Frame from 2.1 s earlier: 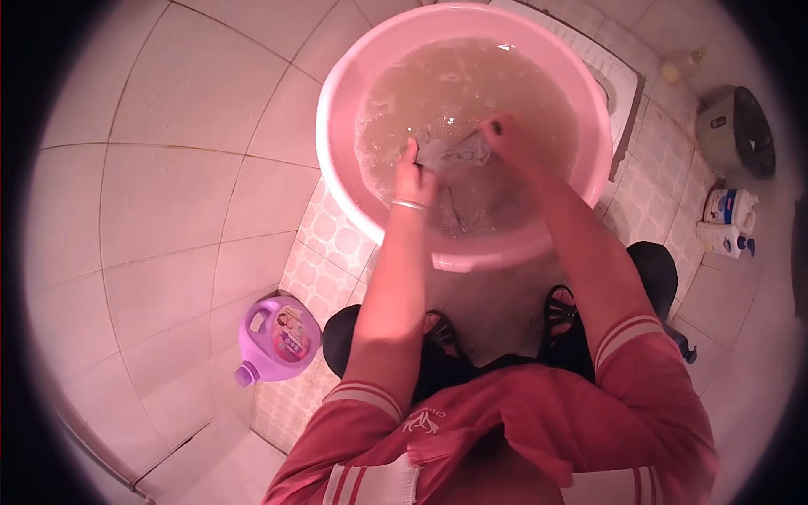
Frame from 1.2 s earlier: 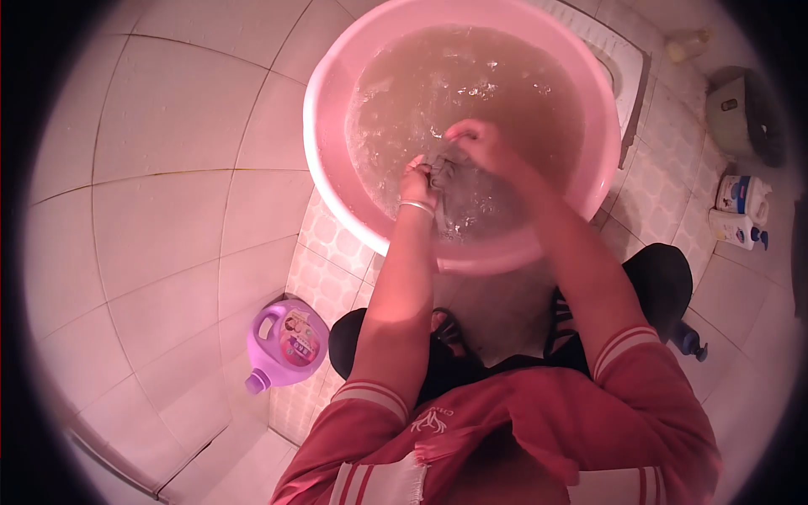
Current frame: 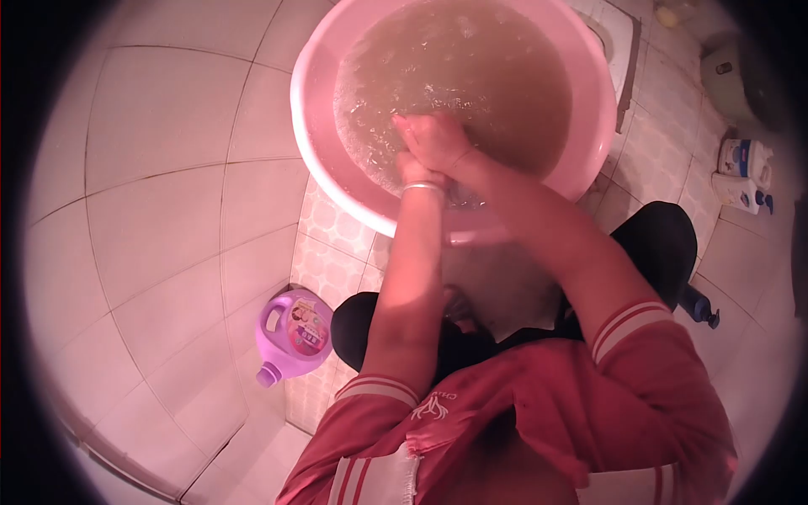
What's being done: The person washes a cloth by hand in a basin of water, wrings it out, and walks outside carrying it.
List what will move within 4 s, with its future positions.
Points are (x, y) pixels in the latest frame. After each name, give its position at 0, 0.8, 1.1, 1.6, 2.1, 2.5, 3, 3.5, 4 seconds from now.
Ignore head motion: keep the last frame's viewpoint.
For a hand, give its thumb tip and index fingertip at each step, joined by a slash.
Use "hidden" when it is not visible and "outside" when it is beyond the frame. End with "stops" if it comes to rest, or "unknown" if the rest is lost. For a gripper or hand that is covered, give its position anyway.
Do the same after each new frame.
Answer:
larger grey cloth with dark stripes: (457, 189) (450, 178) (454, 164) (442, 149) (427, 133) (448, 138) (417, 118) (429, 145) (449, 146)
left hand: (403, 134)/(421, 121) (409, 143)/(420, 137) (411, 121)/(436, 113) (408, 135)/(410, 134) (393, 99)/(395, 97) (419, 141)/(416, 126) (383, 81)/(384, 74) (406, 119)/(422, 116) (408, 117)/(421, 119)
right hand: (397, 126)/(410, 134) (401, 127)/(414, 134) (411, 115)/(419, 116) (446, 119)/(443, 116) (441, 95)/(443, 90) (468, 119)/(465, 100) (440, 139)/(428, 114) (407, 149)/(412, 131) (457, 141)/(454, 116)

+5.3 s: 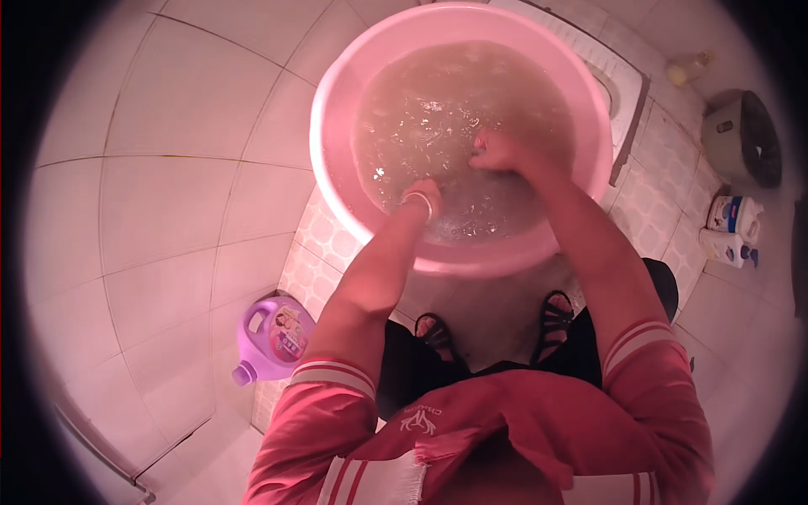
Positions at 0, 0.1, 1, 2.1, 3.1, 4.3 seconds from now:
larger grey cloth with dark stripes: (465, 199) (464, 203) (455, 177) (466, 169) (459, 159) (458, 155)
left hand: (446, 195)/(436, 188) (440, 189)/(436, 185) (447, 145)/(464, 177) (417, 153)/(470, 146) (441, 160)/(482, 167) (412, 137)/(445, 134)
right hand: (476, 159)/(481, 153) (487, 167)/(492, 161) (450, 160)/(451, 157) (511, 130)/(475, 135) (506, 108)/(486, 116) (463, 126)/(447, 125)

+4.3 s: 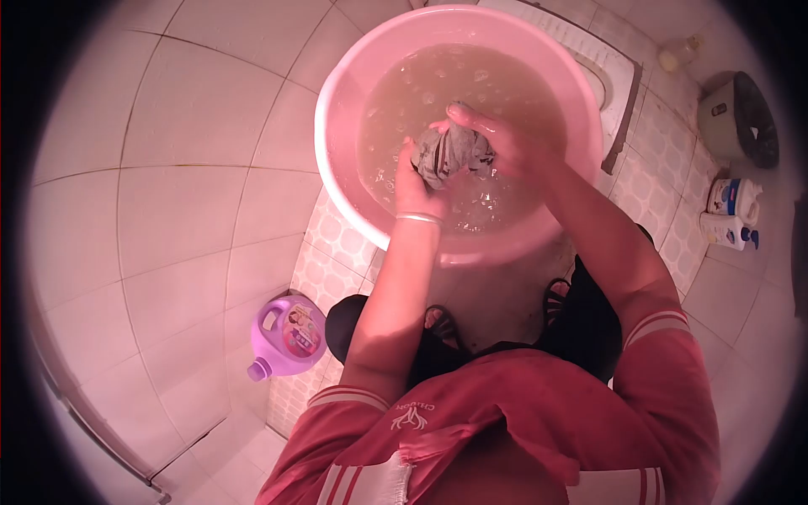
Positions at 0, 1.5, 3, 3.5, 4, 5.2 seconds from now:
larger grey cloth with dark stripes: (451, 151) (457, 136) (496, 189) (480, 244) (492, 231) hidden
left hand: (408, 138)/(439, 133) (409, 124)/(418, 120) (518, 232)/(534, 225) (509, 312)/(529, 293) (514, 284)/(527, 274) (223, 495)/(188, 426)
right hand: (452, 125)/(439, 125) (498, 93)/(456, 104) (464, 169)/(455, 182) (447, 237)/(440, 248) (465, 214)/(465, 227) unknown

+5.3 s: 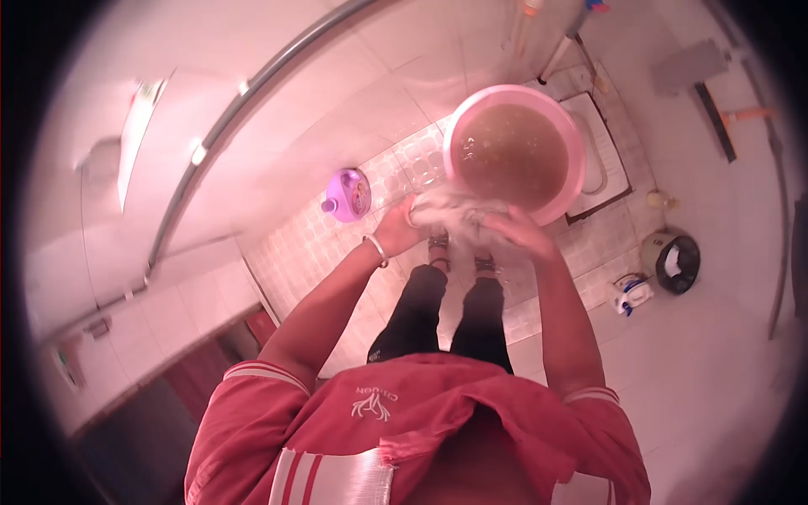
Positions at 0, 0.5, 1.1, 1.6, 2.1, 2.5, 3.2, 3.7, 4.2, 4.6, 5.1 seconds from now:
larger grey cloth with dark stripes: (457, 215) (386, 318) (268, 365) (250, 383) (206, 394) (224, 405) (208, 409) (196, 404) (204, 417) (211, 426) (243, 463)
left hand: (429, 232)/(425, 199) (348, 276)/(368, 273) (245, 363)/(245, 353) (266, 371)/(266, 364) (212, 404)/(212, 395) (221, 409)/(219, 402) (204, 406)/(205, 402) (194, 402)/(196, 400) (198, 413)/(200, 410) (209, 429)/(209, 424) (249, 466)/(250, 462)
right hand: (493, 225)/(484, 208) (361, 331)/(367, 306) (244, 343)/(254, 341) (234, 417)/(234, 408) (218, 410)/(219, 405) (205, 386)/(204, 380) (146, 381)/(148, 376) (121, 363)/(121, 360) (123, 368)/(121, 364) (200, 412)/(201, 409) (238, 468)/(240, 466)

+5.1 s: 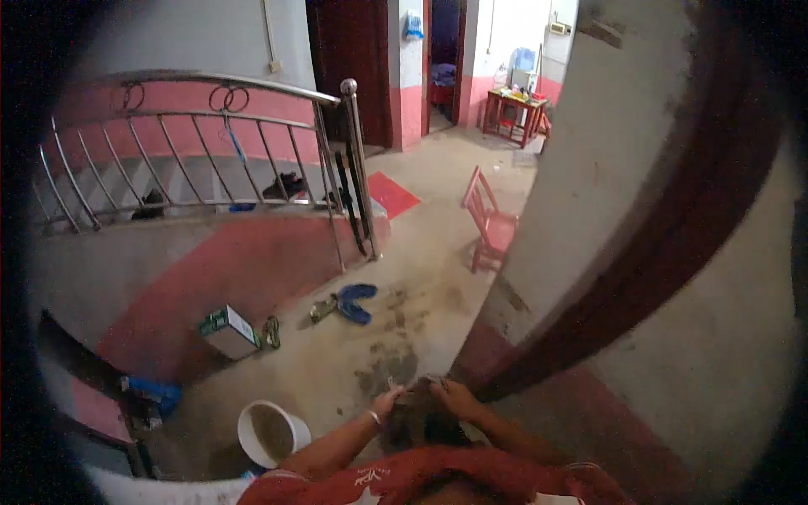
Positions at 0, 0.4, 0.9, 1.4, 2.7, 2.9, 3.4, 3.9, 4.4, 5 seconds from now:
larger grey cloth with dark stripes: (420, 407) (420, 298) (432, 198) (424, 165) (508, 127) (526, 113) (552, 114) (576, 116) (600, 125) (624, 134)
smaller grey cloth: hidden hidden (381, 244) hidden (487, 126) (505, 119) (544, 113) (551, 122) hidden hidden
left hand: (405, 386)/(411, 394) (384, 310)/(395, 316) (390, 229)/(394, 237) (436, 173)/(435, 172) (491, 121)/(490, 122) (509, 116)/(509, 117) (545, 106)/(544, 105) (547, 125)/(547, 127) (602, 124)/(602, 129) (626, 79)/(626, 74)
right hand: (433, 386)/(432, 382) (435, 283)/(435, 280) (413, 212)/(421, 208) (433, 170)/(428, 173) (504, 122)/(506, 125) (522, 109)/(524, 112) (548, 111)/(549, 115) (574, 115)/(571, 115) (603, 119)/(600, 118) (628, 135)/(624, 132)

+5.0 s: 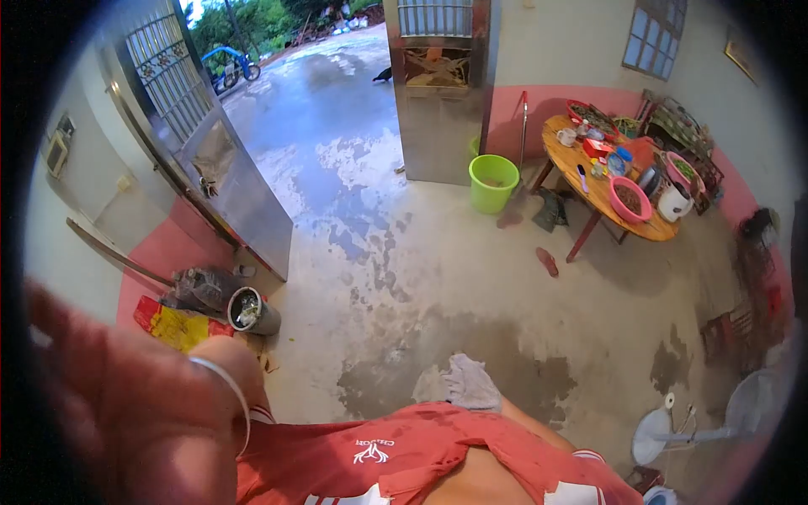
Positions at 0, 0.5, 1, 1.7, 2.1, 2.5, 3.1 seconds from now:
larger grey cloth with dark stripes: (471, 384) (464, 237) (405, 158) (352, 95) (350, 69) (346, 75) (363, 73)
right hand: (474, 355)/(454, 364) (440, 238)/(434, 234) (389, 158)/(395, 159) (343, 93)/(342, 96) (342, 67)/(342, 70) (335, 69)/(336, 69) (360, 68)/(360, 69)

